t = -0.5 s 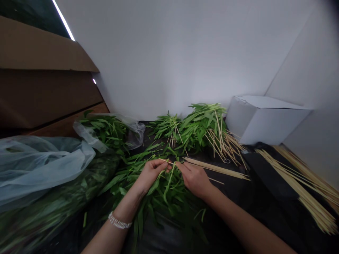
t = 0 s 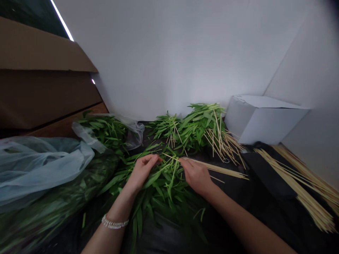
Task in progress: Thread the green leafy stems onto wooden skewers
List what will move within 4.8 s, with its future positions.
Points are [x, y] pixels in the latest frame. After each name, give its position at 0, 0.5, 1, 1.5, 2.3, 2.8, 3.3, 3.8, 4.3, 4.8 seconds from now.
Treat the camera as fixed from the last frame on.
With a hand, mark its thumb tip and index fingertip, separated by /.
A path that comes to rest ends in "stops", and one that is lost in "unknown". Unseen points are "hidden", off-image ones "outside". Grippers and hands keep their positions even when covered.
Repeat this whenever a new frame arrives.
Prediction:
wooden skewer with threaded greens: [181, 162] [181, 162] [180, 163] [179, 164] [179, 164] [189, 157] [194, 161] [190, 162] [180, 162] [180, 162]
green leafy stem: [156, 175] [156, 175] [155, 177] [154, 177] [157, 178] [166, 174] [181, 178] [177, 180] [164, 179] [163, 180]
green leafy stem: hidden [148, 177] [148, 177] [147, 178] [151, 180] [162, 167] [175, 176] [170, 180] [155, 181] [154, 181]
green leafy stem: hidden hidden hidden hidden hidden hidden [155, 167] [153, 167] [148, 174] [149, 175]
left hand: [159, 156]/[162, 161] [162, 161]/[161, 159] [160, 158]/[160, 155] [158, 157]/[158, 155] [163, 161]/[162, 159] [151, 151]/[156, 152] [161, 165]/[170, 161] [155, 156]/[157, 154] [157, 156]/[157, 153] [159, 157]/[159, 154]
right hand: [185, 166]/[178, 160] [186, 166]/[179, 161] [184, 168]/[177, 161] [184, 168]/[176, 161] [182, 169]/[175, 163] [194, 159]/[187, 157] [195, 160]/[190, 156] [192, 161]/[186, 159] [186, 166]/[178, 160] [185, 167]/[177, 160]

